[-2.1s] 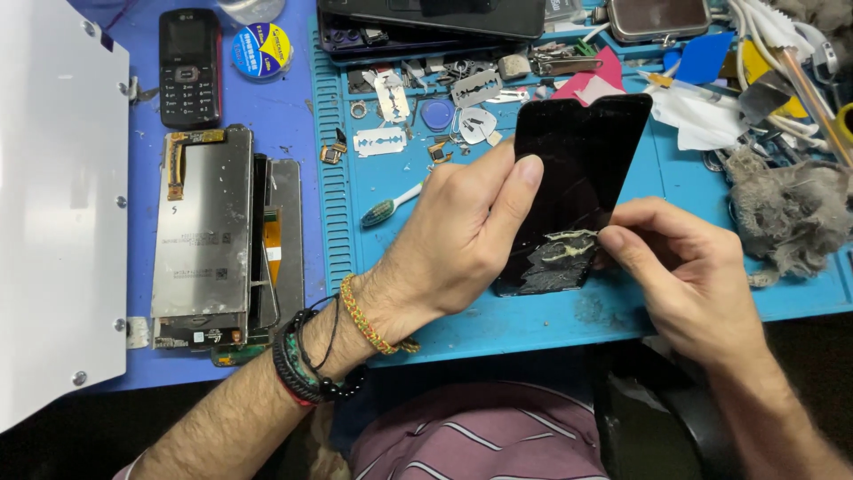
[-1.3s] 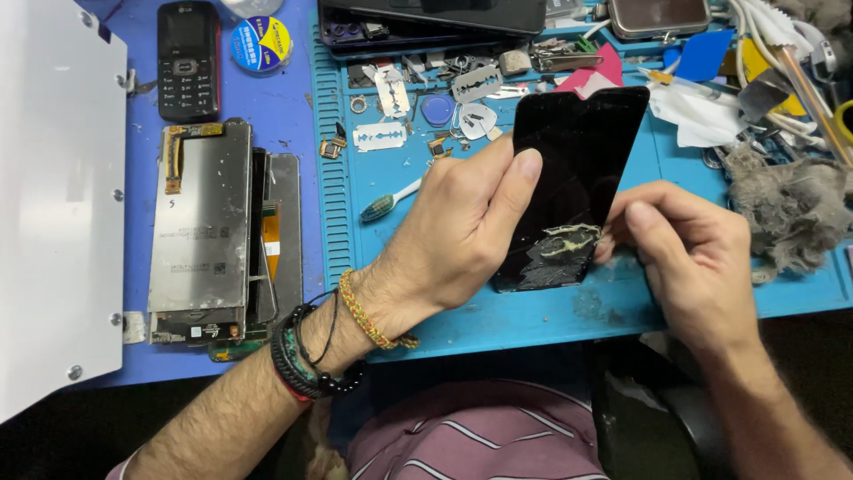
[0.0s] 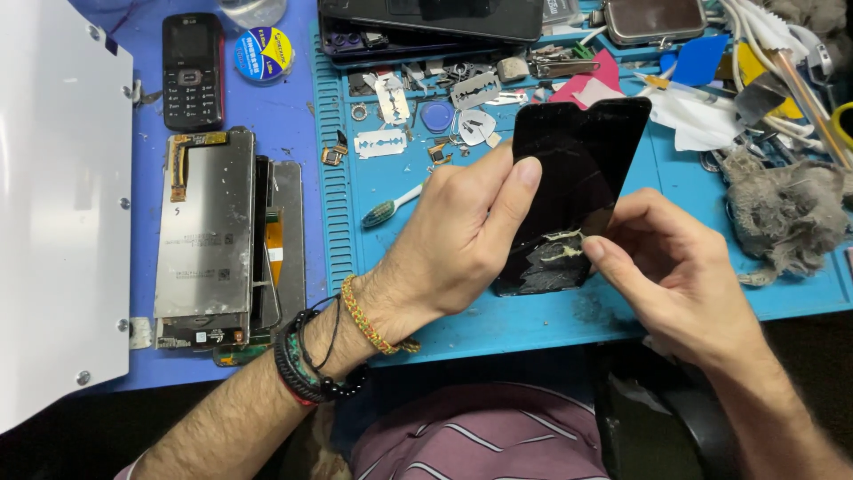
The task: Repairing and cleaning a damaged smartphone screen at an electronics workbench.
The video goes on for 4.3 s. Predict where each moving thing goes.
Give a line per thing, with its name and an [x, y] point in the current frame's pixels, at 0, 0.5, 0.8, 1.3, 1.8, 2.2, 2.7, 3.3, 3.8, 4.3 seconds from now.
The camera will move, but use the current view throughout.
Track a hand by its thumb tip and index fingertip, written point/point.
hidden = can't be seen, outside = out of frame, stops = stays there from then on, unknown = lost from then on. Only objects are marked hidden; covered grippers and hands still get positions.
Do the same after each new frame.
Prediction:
right hand: [587, 246]/[593, 239] [629, 233]/[604, 216] [655, 209]/[637, 234] [598, 228]/[599, 241] [594, 246]/[595, 236] [594, 233]/[596, 245] [610, 218]/[595, 239] [583, 244]/[586, 231] [578, 229]/[593, 220] [588, 219]/[589, 224]

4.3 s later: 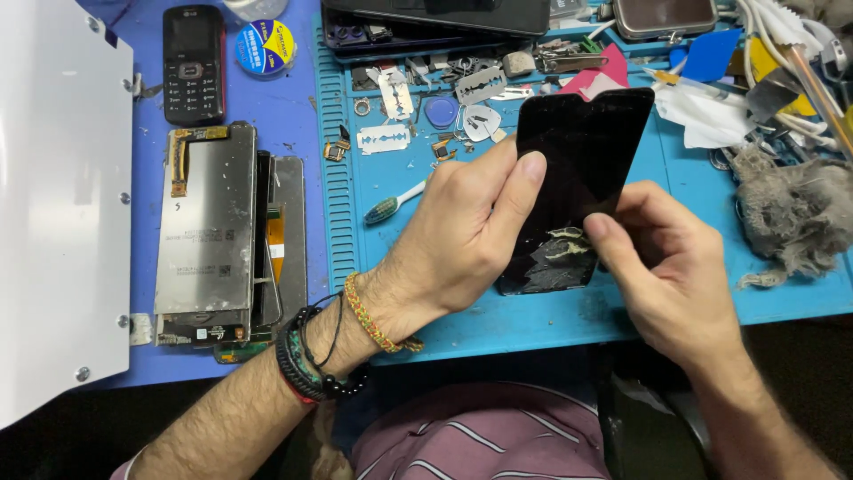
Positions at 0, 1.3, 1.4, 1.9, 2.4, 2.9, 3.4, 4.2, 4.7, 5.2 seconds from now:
right hand: [594, 220]/[594, 224] [607, 224]/[596, 226] [591, 232]/[591, 228] [606, 222]/[601, 241] [600, 235]/[600, 237] [594, 216]/[595, 223] [574, 237]/[598, 231] [568, 238]/[578, 217] [573, 228]/[577, 216] [582, 234]/[579, 216]

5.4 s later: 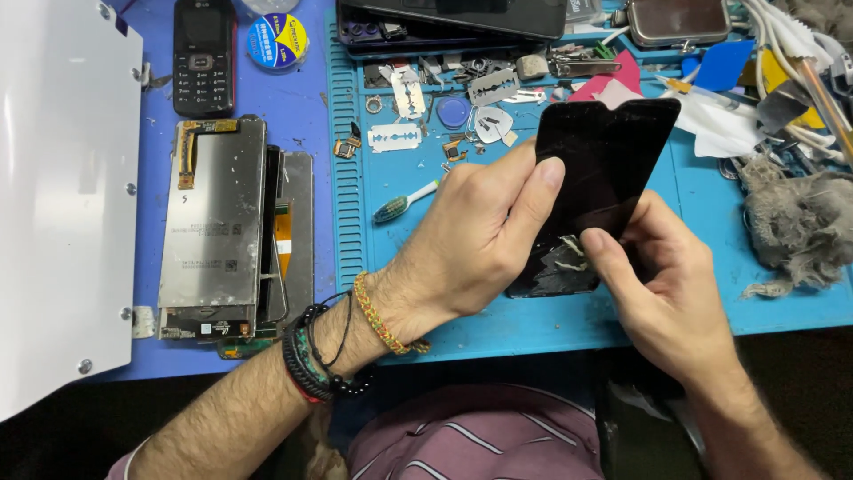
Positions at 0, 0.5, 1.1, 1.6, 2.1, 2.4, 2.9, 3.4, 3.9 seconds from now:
right hand: [594, 233]/[590, 226] [610, 234]/[607, 239] [593, 247]/[590, 230] [571, 243]/[588, 226] [573, 229]/[580, 214] [563, 243]/[580, 217] [562, 238]/[578, 198] [588, 230]/[577, 199] [559, 252]/[569, 197]

